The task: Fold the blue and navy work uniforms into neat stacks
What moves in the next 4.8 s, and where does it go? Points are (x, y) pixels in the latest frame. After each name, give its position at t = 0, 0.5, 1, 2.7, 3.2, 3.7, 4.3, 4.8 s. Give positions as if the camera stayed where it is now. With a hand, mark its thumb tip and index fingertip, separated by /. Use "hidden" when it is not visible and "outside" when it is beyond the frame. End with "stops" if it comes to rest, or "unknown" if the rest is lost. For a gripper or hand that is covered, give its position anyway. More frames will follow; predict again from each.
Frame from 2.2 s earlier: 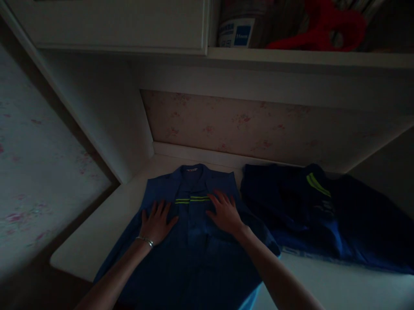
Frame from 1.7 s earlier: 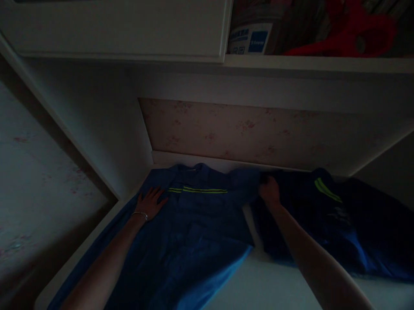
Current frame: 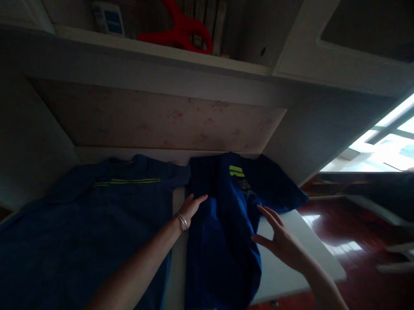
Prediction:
royal navy work shirt with wide reflective band and chest logo: (225, 228) (250, 232) (235, 244) (222, 233) (216, 206) (222, 217) (233, 220) (231, 198)
left hand: (208, 194)/(207, 194) (225, 278)/(222, 279) (208, 211)/(217, 206) (161, 167)/(149, 177) unknown

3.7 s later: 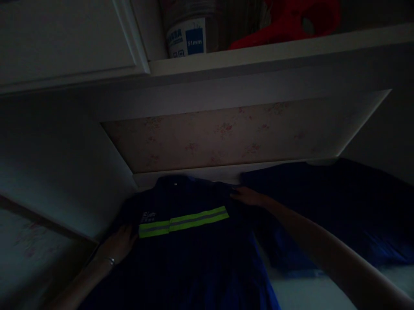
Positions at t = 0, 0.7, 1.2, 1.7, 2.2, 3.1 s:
royal navy work shirt with wide reflective band and chest logo: (181, 250) (187, 263) (194, 226) (190, 215) (175, 237) (175, 237)
royal navy work shirt with reflective band: (330, 211) (330, 211) (330, 211) (330, 211) (330, 211) (379, 307)
left hand: (134, 233)/(132, 225) (186, 220)/(180, 208) (182, 207)/(182, 197) (177, 206)/(183, 198) (224, 240)/(222, 234) outside
right hand: (232, 193)/(233, 197) (239, 232)/(234, 217) (251, 202)/(246, 201) (250, 186)/(242, 179) (269, 184)/(263, 180) unknown

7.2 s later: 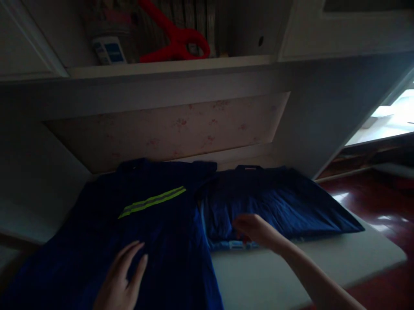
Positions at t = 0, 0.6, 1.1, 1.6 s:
dark navy work shirt with thin stripes and logos: (275, 202) (269, 192) (258, 186) hidden
left hand: (139, 261)/(138, 247) (198, 200)/(195, 191) (197, 198)/(194, 190) (253, 225)/(246, 209)
right hand: (234, 224)/(233, 231) (236, 169)/(236, 168) (271, 198)/(271, 196) unknown

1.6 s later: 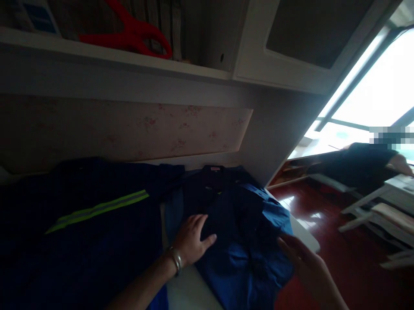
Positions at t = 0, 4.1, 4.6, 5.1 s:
dark navy work shirt with thin stripes and logos: hidden (51, 304) (71, 241) (71, 241)

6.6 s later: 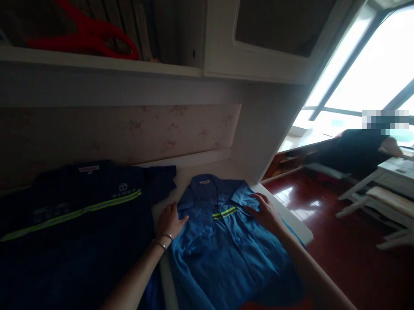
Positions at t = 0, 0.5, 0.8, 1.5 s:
light blue work shirt with green stripes and back lettering: (230, 245) (197, 267) outside (87, 249)
left hand: (185, 214)/(179, 204) (96, 284)/(112, 258) unknown
right hand: (247, 207)/(250, 197) (227, 204)/(224, 204) (167, 170)/(174, 169) unknown

